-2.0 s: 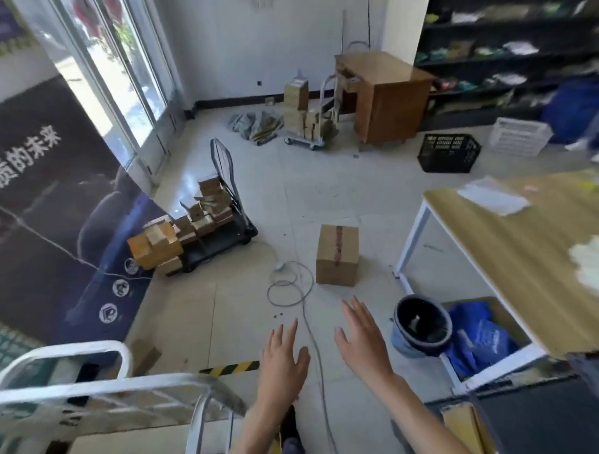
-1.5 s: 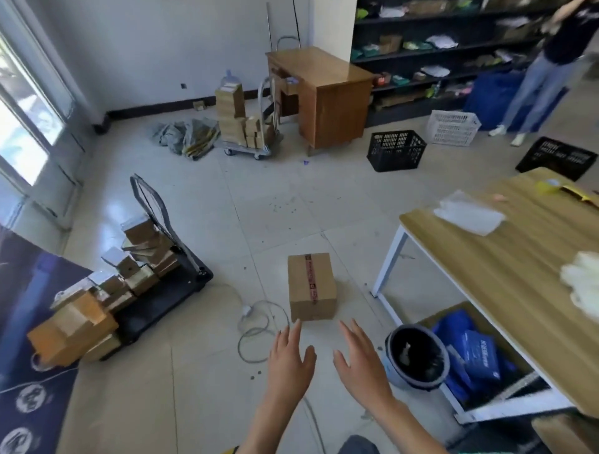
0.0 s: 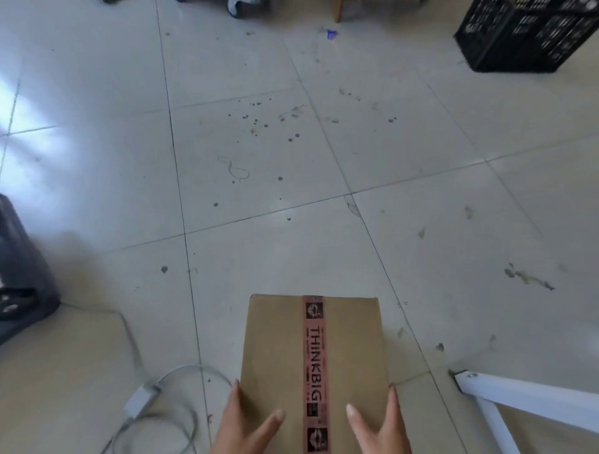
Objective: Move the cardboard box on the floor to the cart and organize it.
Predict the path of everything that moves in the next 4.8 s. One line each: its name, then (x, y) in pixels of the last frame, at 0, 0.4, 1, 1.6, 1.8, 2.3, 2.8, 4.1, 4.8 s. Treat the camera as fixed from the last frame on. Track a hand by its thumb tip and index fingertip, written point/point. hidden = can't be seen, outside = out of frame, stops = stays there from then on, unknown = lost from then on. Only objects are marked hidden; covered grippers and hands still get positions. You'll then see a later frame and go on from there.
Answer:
cardboard box with pink THINKBIG tape: (314, 376) (334, 332) hidden hidden hidden hidden hidden hidden hidden
left hand: (285, 415)/(241, 379) (287, 321)/(262, 294) unknown
right hand: (340, 423)/(385, 391) (378, 350)/(407, 331) unknown

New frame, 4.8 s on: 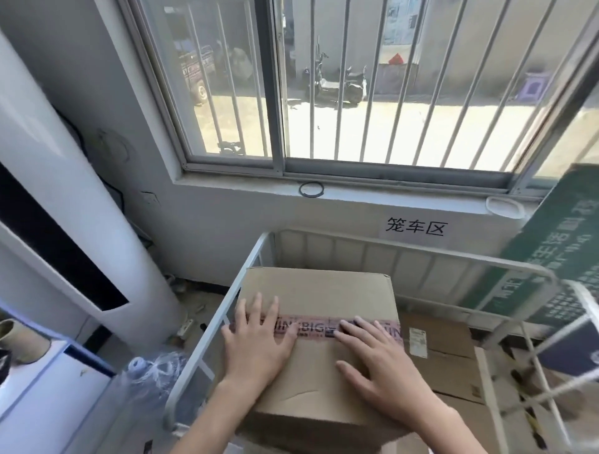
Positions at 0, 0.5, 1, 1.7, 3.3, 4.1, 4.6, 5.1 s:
cardboard box with pink THINKBIG tape: (316, 346) (328, 340) (333, 348) (304, 338) (322, 307) (309, 275) (273, 268) (273, 268)
cardboard shoe box marked 350: hidden hidden hidden hidden hidden hidden (335, 414) (371, 393)
left hand: (292, 324)/(274, 298) (290, 332)/(274, 297) (287, 352)/(277, 312) (265, 341)/(245, 303) (285, 270)/(278, 260) (280, 254)/(276, 243) unknown
right hand: (339, 362)/(332, 328) (323, 345)/(337, 312) (323, 369)/(342, 336) (363, 371)/(383, 336) (333, 282)/(348, 266) (315, 255)/(331, 247) (373, 343)/(388, 326) (428, 382)/(443, 368)

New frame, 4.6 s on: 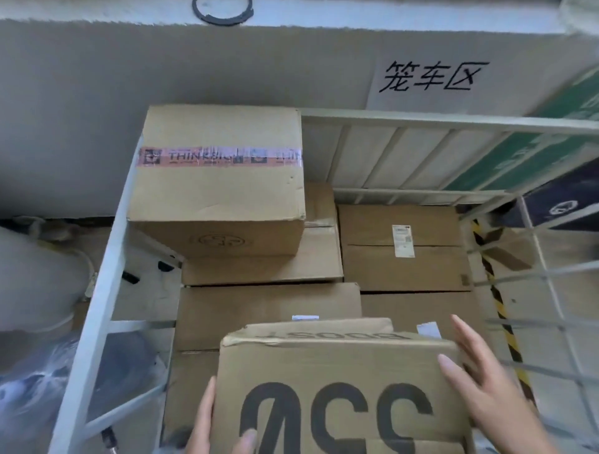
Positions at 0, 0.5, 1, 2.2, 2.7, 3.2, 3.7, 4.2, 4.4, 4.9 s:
cardboard shoe box marked 350: (339, 398) (413, 409) (514, 346) (433, 388) (439, 390) stops
plain cardboard box with small stamp: hidden hidden (325, 392) (325, 392) (325, 392) (369, 353) (455, 263) (420, 297) stops
right hand: (433, 358)/(452, 310) (524, 388)/(538, 353) (581, 344)/(588, 331) (440, 377)/(446, 345) (410, 381)/(427, 339) (420, 355)/(443, 320) (492, 269)/(503, 257) (449, 301)/(464, 285) (447, 299)/(466, 284) (383, 239)/(390, 212)

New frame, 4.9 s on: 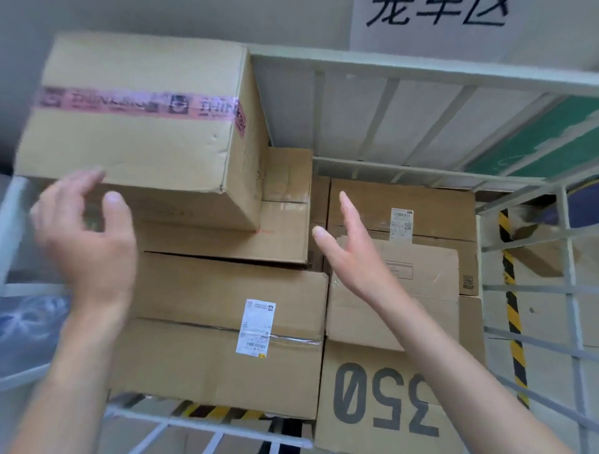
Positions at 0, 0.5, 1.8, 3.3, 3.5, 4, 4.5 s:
cardboard box with pink THINKBIG tape: (150, 126) (162, 125) (382, 154) outside outside (566, 241) (515, 250)
left hand: (104, 192)/(97, 166) (40, 141)/(52, 159) (368, 217)/(349, 202) (579, 261)/(545, 247) (558, 252)/(527, 240) (516, 270)/(489, 261) (502, 298)/(478, 275)
right hand: (316, 226)/(343, 190) (210, 164)/(227, 159) (541, 235)/(534, 210) outside outside outside outside

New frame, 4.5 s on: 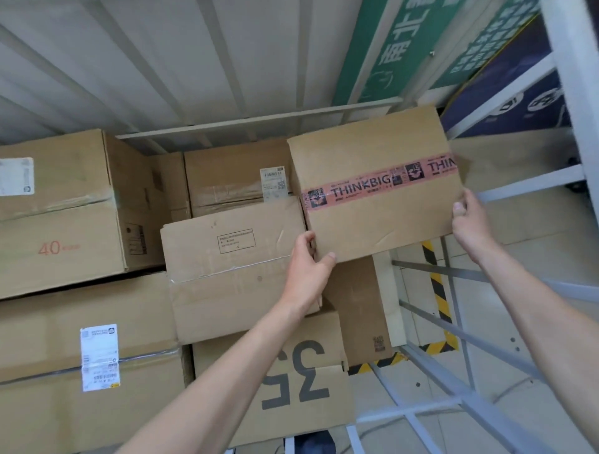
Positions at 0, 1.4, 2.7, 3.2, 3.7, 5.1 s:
cardboard box with pink THINKBIG tape: (376, 185) (394, 250) (388, 251) (388, 251) (388, 251) (343, 140)
plain cardboard box with small stamp: (239, 269) (239, 269) (236, 243) (216, 183) (192, 175) (194, 174)
left hand: (333, 253)/(315, 232) (338, 313)/(332, 297) (203, 297)/(172, 269) (213, 230)/(192, 196) (168, 219)/(163, 185) (312, 235)/(305, 182)
right hand: (456, 202)/(455, 189) (466, 277)/(481, 250) (262, 301)/(300, 285) (266, 221)/(286, 197) (255, 217)/(263, 195) (368, 228)/(374, 174)

